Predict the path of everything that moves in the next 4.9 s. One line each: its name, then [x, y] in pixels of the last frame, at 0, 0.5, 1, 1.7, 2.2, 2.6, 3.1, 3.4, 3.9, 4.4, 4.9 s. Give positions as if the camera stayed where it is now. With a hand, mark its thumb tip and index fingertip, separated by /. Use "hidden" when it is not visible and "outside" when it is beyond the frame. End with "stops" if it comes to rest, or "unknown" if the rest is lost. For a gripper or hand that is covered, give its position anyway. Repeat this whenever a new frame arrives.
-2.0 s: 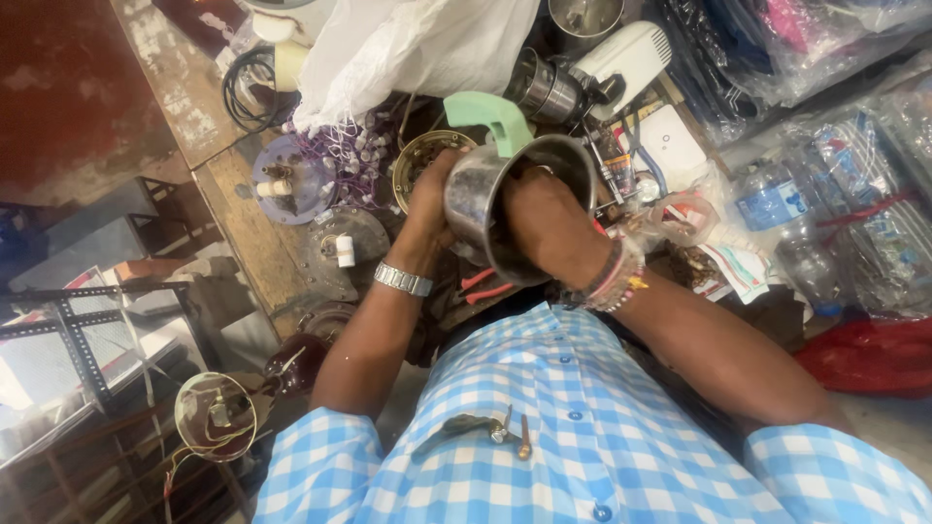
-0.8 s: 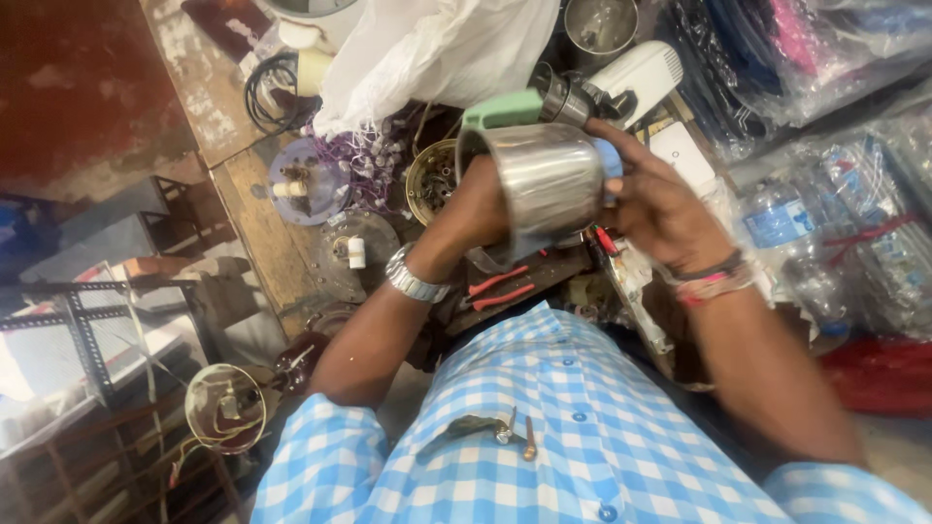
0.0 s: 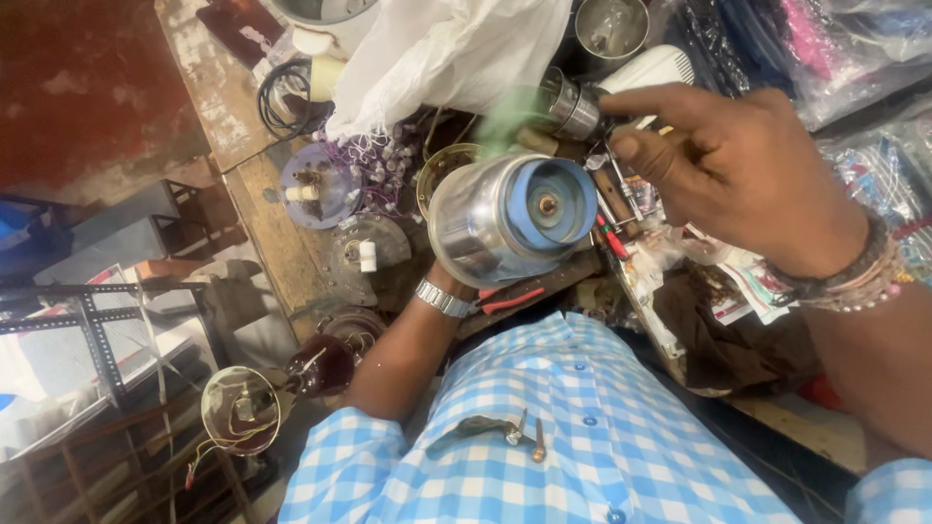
steel mixer jar with green handle and blue base: [510, 215] [508, 213] [539, 189] [683, 123] [631, 163] [645, 162] [645, 158] [647, 161] [543, 292] [525, 298] [525, 298]
left hand: [498, 176]/[553, 163] [509, 194]/[542, 151] [509, 171]/[565, 168] [518, 185]/[522, 153] [503, 187]/[513, 164] [503, 185]/[513, 164] [505, 183]/[513, 162] [506, 184]/[514, 162] [508, 188]/[515, 166] [515, 189]/[520, 164] [521, 196]/[524, 168]
right hand: [626, 151]/[618, 104] [542, 259]/[565, 106] [573, 196]/[648, 75] [683, 118]/[751, 44] [631, 162]/[653, 115] [649, 174]/[668, 127] [650, 152]/[697, 112] [651, 155]/[694, 114] [559, 324]/[556, 266] [587, 249]/[578, 229] [568, 225]/[563, 214]

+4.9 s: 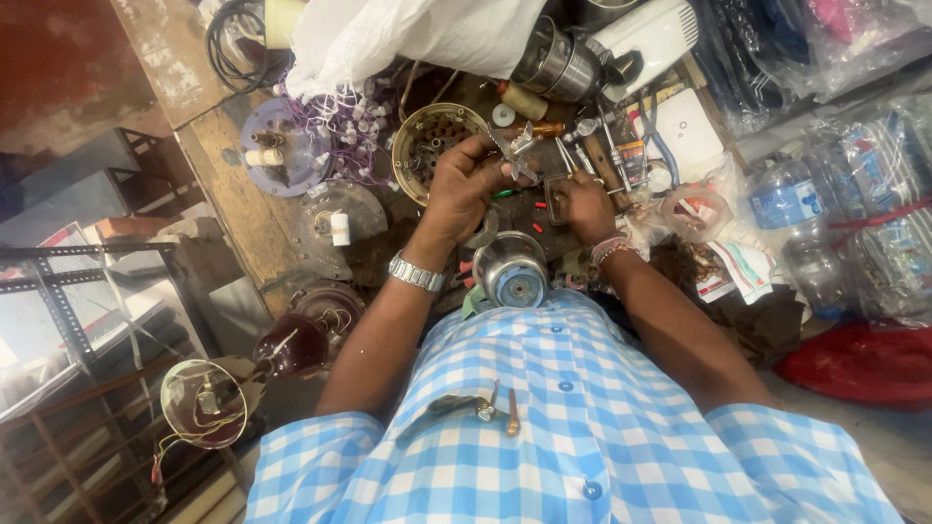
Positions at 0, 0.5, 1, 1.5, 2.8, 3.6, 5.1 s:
left hand: [509, 167]/[514, 135] [510, 168]/[515, 137] [515, 172]/[519, 141] [515, 173]/[520, 145] [518, 180]/[522, 150] [523, 180]/[529, 150] [509, 173]/[510, 137]
right hand: [559, 196]/[554, 184] [563, 191]/[565, 182] [559, 144]/[556, 131] [553, 154]/[547, 137] [556, 163]/[548, 152] [536, 182]/[528, 165] [514, 128]/[525, 92]

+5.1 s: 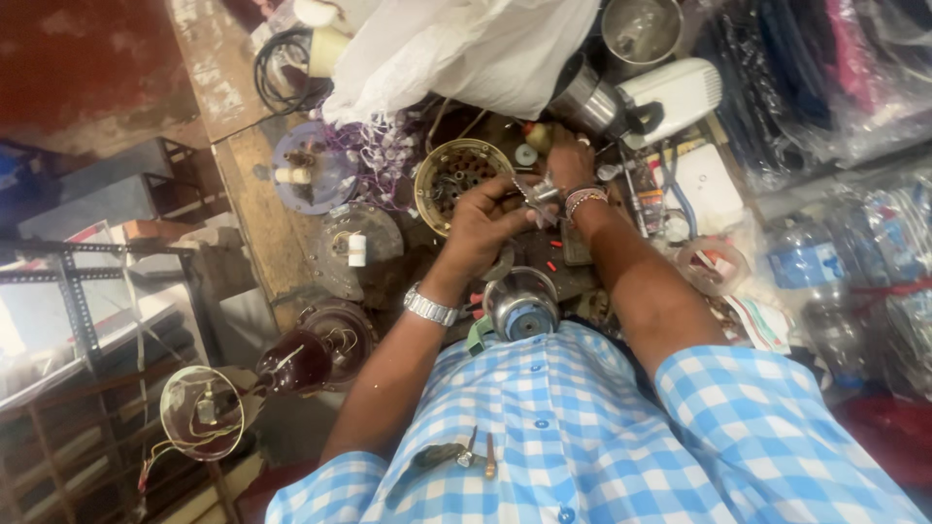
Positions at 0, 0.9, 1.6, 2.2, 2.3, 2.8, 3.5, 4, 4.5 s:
steel mixer jar with green handle and blue base: [521, 306] [521, 306] [521, 306] [521, 306] [521, 306] [521, 306] [539, 309] [628, 297] [628, 234]
metal mixer blade with shaft: [536, 195] [579, 183] [576, 186] [573, 184] [577, 183] [544, 189] [534, 192] [540, 208] [641, 241]
small yellowish oil bottle with red nozzle: [542, 138] [657, 180] [636, 196] [657, 218] [647, 202] [587, 186] [576, 203] [576, 203] hidden
left hand: [534, 215]/[538, 181] [566, 205]/[579, 159] [562, 208]/[574, 161] [560, 210]/[570, 158] [562, 209]/[572, 159] [535, 206]/[533, 165] [528, 210]/[526, 167] [534, 227]/[531, 186] [620, 269]/[623, 241]
right hand: [542, 163]/[556, 130] [678, 158]/[672, 145] [645, 167]/[641, 148] [658, 174]/[660, 153] [667, 173]/[663, 158] [578, 192]/[587, 162] [553, 345]/[526, 327] [673, 294]/[680, 245] [700, 245]/[665, 220]

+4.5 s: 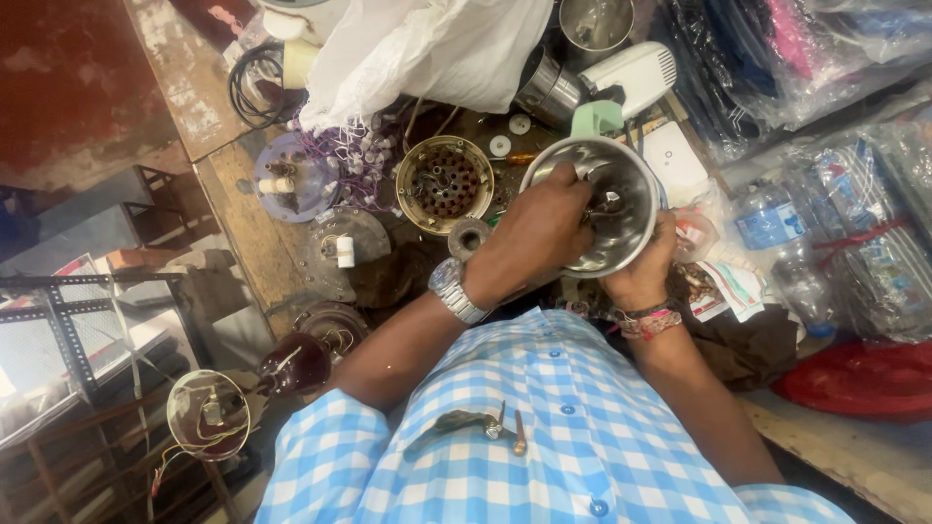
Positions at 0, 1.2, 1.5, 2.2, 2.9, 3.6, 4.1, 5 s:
steel mixer jar with green handle and blue base: [591, 205] [488, 209] [494, 217] [493, 214] [488, 209] stops
left hand: [585, 229]/[584, 203] [521, 232]/[521, 170] [500, 218]/[519, 173] [527, 242]/[530, 173] [505, 225]/[518, 175] [466, 183]/[504, 167] stops
right hand: [657, 208]/[623, 190] [550, 228]/[579, 206] [530, 229]/[552, 208] [588, 203]/[599, 178] [558, 210]/[560, 208] [544, 224]/[545, 220] [538, 232]/[531, 221] [565, 203]/[562, 202]

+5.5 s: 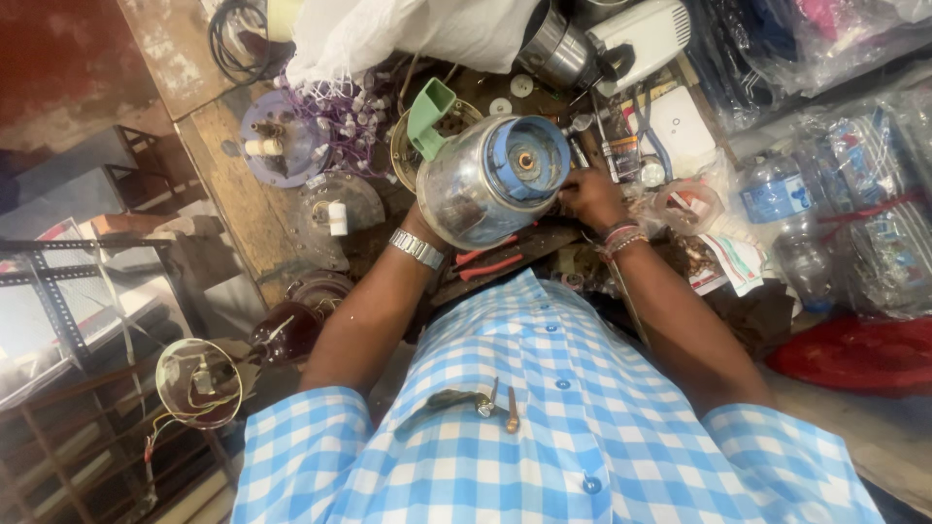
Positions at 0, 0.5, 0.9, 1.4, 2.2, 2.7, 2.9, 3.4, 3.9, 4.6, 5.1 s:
left hand: [466, 144]/[509, 138] [497, 190]/[524, 131] [515, 208]/[524, 134] [516, 217]/[531, 140] [528, 218]/[543, 146] [519, 200]/[537, 142] [506, 191]/[528, 141] [475, 166]/[498, 135] [474, 166]/[496, 139] [494, 160]/[520, 133] [496, 178]/[524, 139]
right hand: [561, 196]/[562, 188] [558, 170]/[553, 155] [550, 173]/[539, 159] [557, 187]/[543, 160] [560, 178]/[540, 172] [553, 172]/[544, 154] [561, 170]/[551, 156] [563, 194]/[562, 185] [549, 168]/[549, 155] [604, 131]/[601, 122] [563, 164]/[552, 152]

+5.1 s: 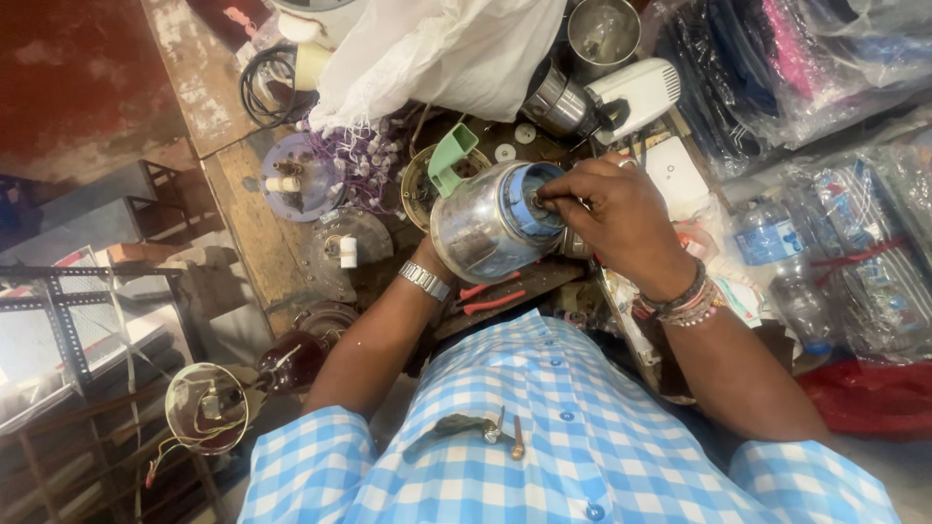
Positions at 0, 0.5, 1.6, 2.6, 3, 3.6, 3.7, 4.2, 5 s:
left hand: [497, 216]/[523, 179] [535, 256]/[542, 191] [486, 198]/[509, 175] [478, 237]/[477, 193] [476, 234]/[480, 195] [472, 229]/[474, 194] stops
right hand: [558, 204]/[548, 193] [556, 220]/[541, 203] [562, 218]/[562, 214] [564, 211]/[563, 209] [567, 213]/[565, 209] [560, 221]/[561, 212] [558, 232]/[555, 223] [563, 222]/[561, 214] [560, 211]/[564, 200]

